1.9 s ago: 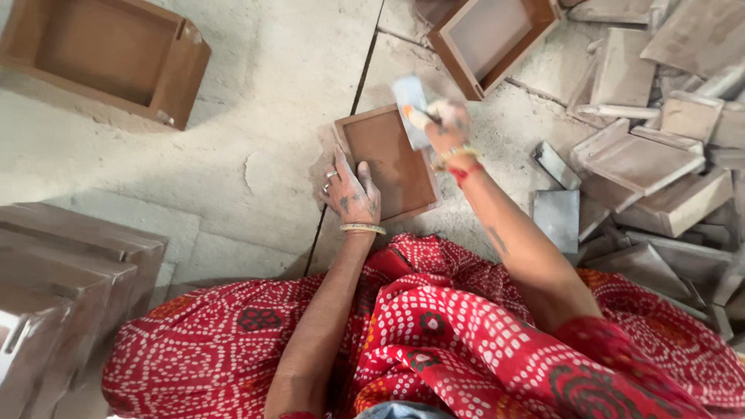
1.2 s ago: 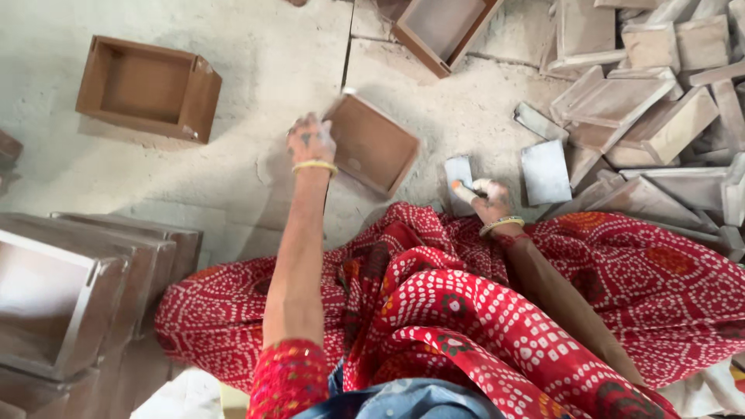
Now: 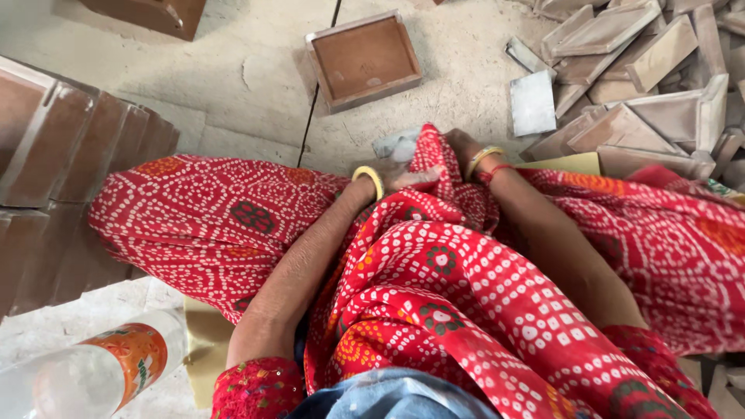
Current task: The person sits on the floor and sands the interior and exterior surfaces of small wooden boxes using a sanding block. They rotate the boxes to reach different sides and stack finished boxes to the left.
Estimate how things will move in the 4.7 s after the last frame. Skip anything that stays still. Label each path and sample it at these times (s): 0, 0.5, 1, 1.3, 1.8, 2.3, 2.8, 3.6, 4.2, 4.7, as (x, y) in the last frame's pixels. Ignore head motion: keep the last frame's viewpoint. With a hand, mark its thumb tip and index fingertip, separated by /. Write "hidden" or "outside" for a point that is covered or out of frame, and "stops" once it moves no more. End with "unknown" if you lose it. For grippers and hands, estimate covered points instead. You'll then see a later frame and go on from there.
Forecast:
small shallow wooden box: (364, 61) (364, 61) (366, 69) (373, 90) (372, 80) (372, 79) (370, 68) (370, 68) (370, 68) (375, 95)
gray-blue sanding block: (406, 149) (427, 127) (448, 104) (428, 106) (422, 81) (438, 124) (454, 122) (452, 119) (456, 122) (430, 104)
narrow gray-blue sanding block: (387, 144) (387, 144) (387, 144) (387, 144) (387, 144) (387, 144) (407, 144) (453, 56) stops
left hand: (437, 176)/(409, 170) (382, 215)/(377, 214) (340, 69)/(311, 46) (330, 93)/(313, 71) (338, 88)/(313, 69) (339, 78)/(312, 56) (387, 155)/(393, 142) (404, 204)/(399, 207) (349, 131)/(338, 122) (346, 90)/(326, 75)
right hand: (427, 155)/(433, 153) (453, 162)/(456, 148) (449, 107)/(454, 110) (430, 105)/(436, 108) (424, 85)/(428, 90) (433, 125)/(444, 129) (449, 120)/(459, 117) (447, 115)/(457, 115) (455, 124)/(460, 127) (434, 108)/(439, 111)

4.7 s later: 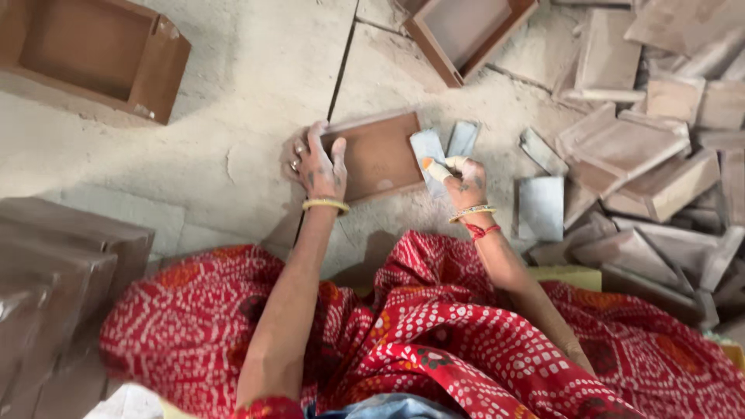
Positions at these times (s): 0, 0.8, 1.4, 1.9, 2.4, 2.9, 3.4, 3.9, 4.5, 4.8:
small shallow wooden box: (372, 157) (377, 154) (357, 139) (361, 152) (367, 163) (372, 164) (375, 160) (372, 158) (377, 156) (363, 135)
gray-blue sanding block: (430, 161) (425, 136) (447, 177) (410, 173) (398, 145) (390, 104) (402, 113) (428, 173) (414, 139) (472, 197)
left hand: (341, 143)/(320, 125) (340, 135)/(325, 118) (335, 172)/(310, 164) (327, 134)/(300, 104) (327, 144)/(305, 121) (332, 142)/(309, 122) (335, 138)/(311, 118) (337, 137)/(313, 118) (341, 121)/(322, 108) (316, 133)/(302, 129)
right hand: (433, 167)/(439, 168) (430, 139)/(431, 133) (451, 184)/(453, 180) (417, 176)/(419, 172) (406, 148)/(411, 150) (401, 114)/(407, 109) (403, 118)/(410, 111) (439, 180)/(443, 171) (416, 141)/(422, 139) (469, 202)/(471, 201)

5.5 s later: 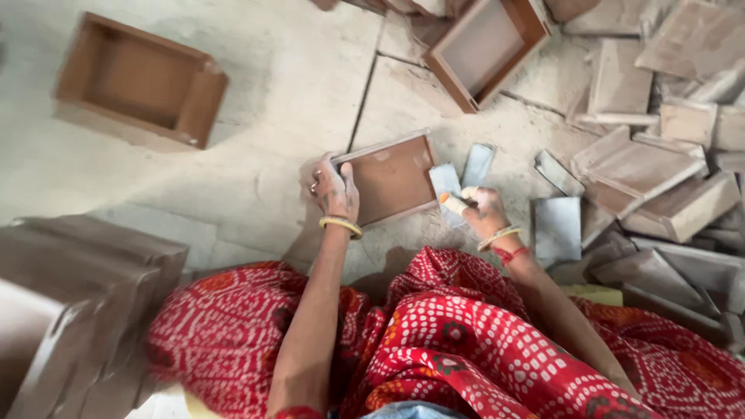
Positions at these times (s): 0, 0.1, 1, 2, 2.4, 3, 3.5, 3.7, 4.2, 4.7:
small shallow wooden box: (388, 179) (390, 185) (389, 191) (392, 185) (388, 191) (389, 173) (400, 168) (408, 173) (372, 177) (379, 168)
gray-blue sanding block: (447, 193) (452, 200) (421, 126) (448, 183) (436, 159) (455, 213) (459, 203) (461, 207) (452, 153) (455, 176)
left hand: (344, 166)/(331, 155) (344, 173)/(333, 161) (343, 176)/(334, 165) (351, 166)/(338, 158) (345, 174)/(335, 165) (348, 159)/(329, 146) (358, 150)/(348, 130) (381, 154)/(352, 132) (364, 150)/(332, 128) (386, 140)/(348, 119)
right hand: (453, 200)/(459, 198) (453, 207)/(462, 208) (430, 133)/(435, 123) (462, 192)/(459, 185) (439, 160)/(440, 157) (458, 222)/(464, 224) (456, 207)/(459, 200) (455, 210)/(458, 200) (444, 176)/(450, 159) (438, 187)/(439, 178)

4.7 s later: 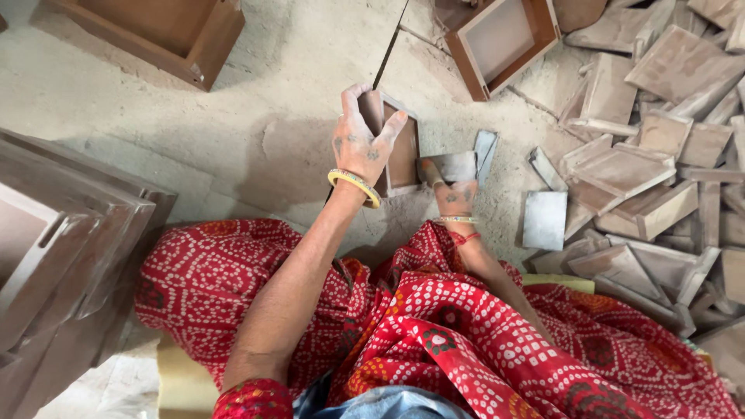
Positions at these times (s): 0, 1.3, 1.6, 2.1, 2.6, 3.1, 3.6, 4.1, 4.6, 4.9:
small shallow wooden box: (390, 142) (390, 141) (392, 140) (394, 138) (396, 139) (399, 141) (397, 140) (395, 141) (390, 107) (385, 137)
gray-blue sanding block: (449, 166) (450, 141) (453, 171) (454, 148) (453, 124) (454, 134) (451, 132) (447, 135) (488, 165) (471, 173)
left hand: (402, 114)/(366, 88) (400, 113)/(369, 87) (400, 115)/(368, 89) (403, 116)/(374, 88) (404, 115)/(371, 86) (407, 121)/(379, 90) (400, 120)/(371, 91) (396, 118)/(366, 93) (387, 123)/(360, 115) (374, 117)/(344, 114)
right hand: (432, 175)/(435, 166) (436, 139)/(420, 120) (446, 169)/(428, 156) (442, 151)/(429, 131) (436, 149)/(425, 133) (436, 141)/(424, 126) (447, 156)/(426, 129) (440, 143)/(419, 117) (457, 147)/(458, 143) (449, 169)/(445, 164)

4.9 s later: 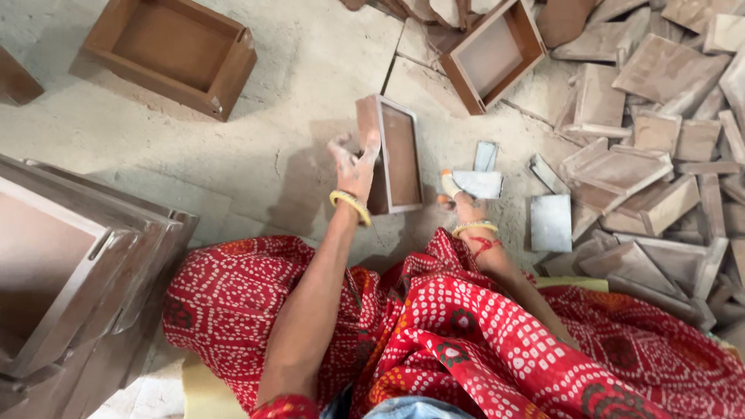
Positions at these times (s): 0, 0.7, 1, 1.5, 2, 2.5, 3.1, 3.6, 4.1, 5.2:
small shallow wooden box: (390, 155) (399, 171) (400, 173) (399, 169) (398, 171) (402, 171) (401, 175) (400, 173) (404, 173) (389, 122)
gray-blue sanding block: (475, 184) (444, 142) (441, 150) (443, 170) (451, 212) (456, 220) (451, 200) (446, 192) (450, 145) (479, 189)
left hand: (378, 136)/(350, 136) (410, 151)/(368, 125) (406, 152)/(366, 129) (401, 147)/(362, 123) (397, 147)/(358, 123) (401, 148)/(363, 124) (399, 152)/(362, 131) (399, 144)/(361, 123) (410, 147)/(368, 126) (397, 135)/(363, 110)
right hand: (453, 182)/(449, 178) (425, 159)/(425, 144) (429, 168)/(414, 142) (436, 176)/(421, 151) (434, 212)/(424, 196) (436, 214)/(443, 212) (438, 205)/(426, 178) (436, 189)/(418, 172) (423, 142)/(414, 135) (456, 200)/(450, 213)

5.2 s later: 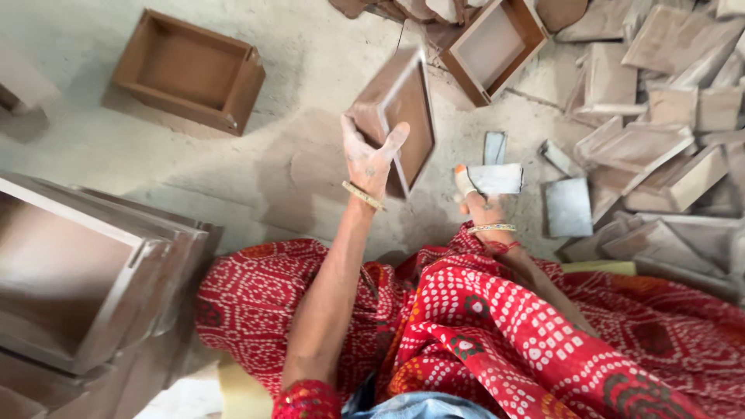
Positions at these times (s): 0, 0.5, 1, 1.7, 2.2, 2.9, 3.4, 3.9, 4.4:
small shallow wooden box: (395, 121) (388, 165) (397, 163) (399, 159) (400, 162) (404, 158) (403, 158) (404, 156) (405, 164)
gray-blue sanding block: (492, 179) (466, 186) (455, 152) (455, 155) (465, 188) (462, 139) (459, 156) (457, 135) (450, 147)
left hand: (403, 133)/(369, 112) (381, 143)/(349, 115) (400, 141)/(372, 118) (391, 142)/(369, 116) (395, 144)/(368, 119) (396, 142)/(373, 117) (395, 142)/(373, 117) (394, 139)/(374, 119) (397, 142)/(374, 124)
right hand: (470, 193)/(466, 206) (449, 204)/(445, 215) (437, 164)/(421, 141) (441, 161)/(423, 140) (448, 196)/(443, 187) (443, 154)/(437, 145) (439, 155)/(435, 132) (444, 156)/(428, 130) (439, 155)/(427, 133)

